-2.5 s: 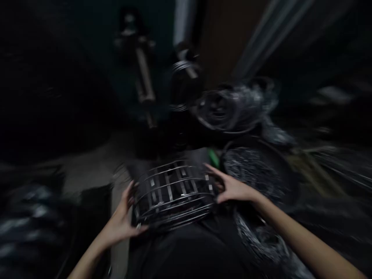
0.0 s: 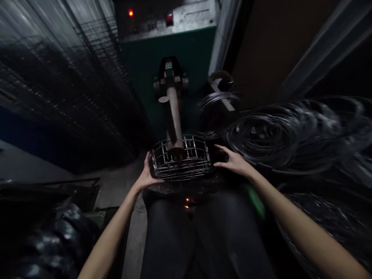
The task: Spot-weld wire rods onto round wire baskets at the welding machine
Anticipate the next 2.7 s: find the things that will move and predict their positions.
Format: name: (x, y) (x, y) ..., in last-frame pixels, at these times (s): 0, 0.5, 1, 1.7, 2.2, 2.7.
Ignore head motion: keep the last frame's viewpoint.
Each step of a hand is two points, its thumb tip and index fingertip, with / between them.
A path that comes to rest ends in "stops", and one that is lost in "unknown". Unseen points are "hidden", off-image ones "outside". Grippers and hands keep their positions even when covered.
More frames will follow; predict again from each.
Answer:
round wire basket: (181, 159) hidden hidden (185, 199) (182, 183) (181, 179)
right hand: (212, 163)/(210, 147) (267, 217)/(256, 212) (258, 248)/(252, 223) (188, 219)/(181, 209) (189, 197)/(180, 191) (185, 188)/(178, 182)

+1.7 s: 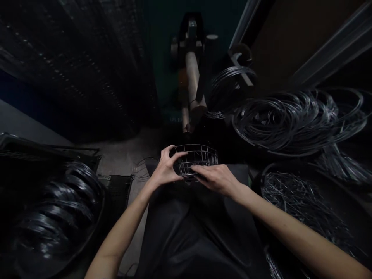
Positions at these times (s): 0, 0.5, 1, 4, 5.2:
round wire basket: (195, 161) (193, 148) (193, 145) (194, 154) (192, 148)
left hand: (186, 177)/(186, 154) (187, 163)/(186, 140) (184, 157)/(184, 134) (189, 167)/(184, 140) (186, 161)/(185, 140)
right hand: (196, 175)/(190, 169) (199, 159)/(191, 154) (196, 152)/(190, 147) unknown

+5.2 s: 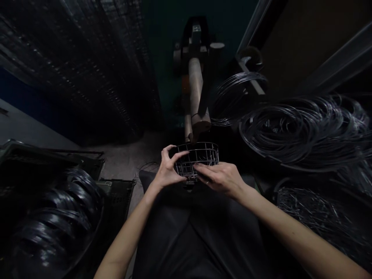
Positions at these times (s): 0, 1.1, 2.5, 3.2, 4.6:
round wire basket: (194, 162) (191, 154) (190, 157) (190, 161) (187, 153)
left hand: (188, 176)/(187, 153) (188, 159)/(184, 137) (185, 172)/(184, 149) (189, 176)/(187, 150) (186, 158)/(184, 133)
right hand: (199, 173)/(194, 166) (202, 152)/(201, 152) (192, 167)/(193, 170) (202, 173)/(193, 162) (200, 147)/(201, 148)

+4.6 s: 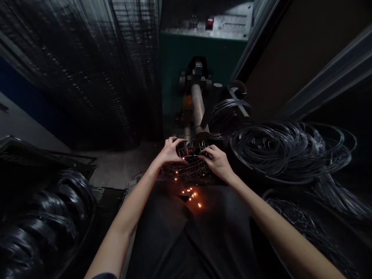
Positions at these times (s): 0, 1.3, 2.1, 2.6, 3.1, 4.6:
round wire basket: (186, 160) (181, 149) (185, 156) (194, 177) (194, 175) (191, 158)
short wire rod: hidden hidden hidden (219, 199) (194, 182) (195, 156)
left hand: (187, 164)/(186, 141) (166, 176)/(155, 159) (173, 164)/(159, 142) (183, 191)/(185, 169) (185, 187)/(187, 166) (186, 160)/(186, 142)
right hand: (200, 154)/(200, 155) (294, 207)/(297, 209) (276, 194)/(272, 191) (229, 200)/(223, 201) (201, 187)/(193, 182) (203, 156)/(201, 155)

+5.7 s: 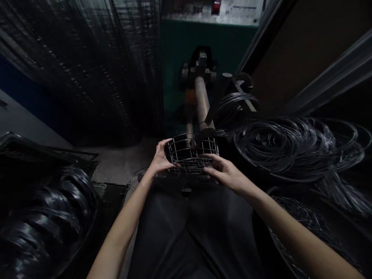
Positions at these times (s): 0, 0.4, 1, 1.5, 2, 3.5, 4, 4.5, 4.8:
round wire basket: (192, 156) (195, 160) (198, 165) (196, 162) (195, 158) (180, 144) (190, 152) (190, 170) (193, 169)
left hand: (181, 166)/(171, 138) (187, 174)/(187, 151) (193, 180)/(190, 156) (191, 174)/(190, 150) (191, 167)/(188, 144) unknown
right hand: (204, 168)/(199, 160) (197, 169)/(193, 161) (214, 178)/(197, 168) (211, 172)/(196, 163) (206, 161)/(195, 154) (307, 211)/(308, 214) (288, 199)/(289, 196) (207, 187)/(206, 190) (200, 182)/(193, 174)

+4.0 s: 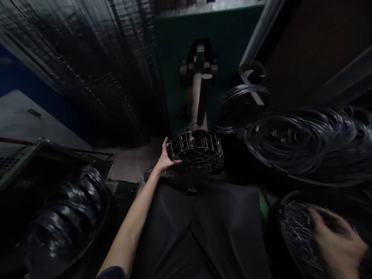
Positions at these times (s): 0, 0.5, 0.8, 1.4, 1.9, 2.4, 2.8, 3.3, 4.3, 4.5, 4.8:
round wire basket: (195, 151) (194, 170) (197, 169) (199, 162) (197, 164) (195, 156) (196, 152) (194, 151) (191, 164) (193, 164) (195, 162)
short wire rod: hidden hidden hidden hidden hidden hidden (219, 142) (235, 158) (192, 166) (194, 166) (196, 164)
left hand: (184, 160)/(167, 136) (186, 186)/(185, 160) (191, 181)/(190, 160) (193, 174)/(191, 152) (190, 170)/(190, 148) (189, 160)/(189, 139) (189, 158)/(183, 130) (181, 161)/(168, 137) (191, 179)/(189, 155) (193, 180)/(191, 155) (194, 178)/(192, 153)
right hand: (309, 207)/(312, 203) (204, 189)/(205, 191) (201, 184)/(194, 175) (204, 171)/(196, 165) (204, 167)/(195, 160) (205, 154)/(204, 153) (223, 140)/(216, 144) (251, 137)/(226, 152) (194, 179)/(191, 165) (204, 177)/(195, 167) (206, 175)/(197, 166)

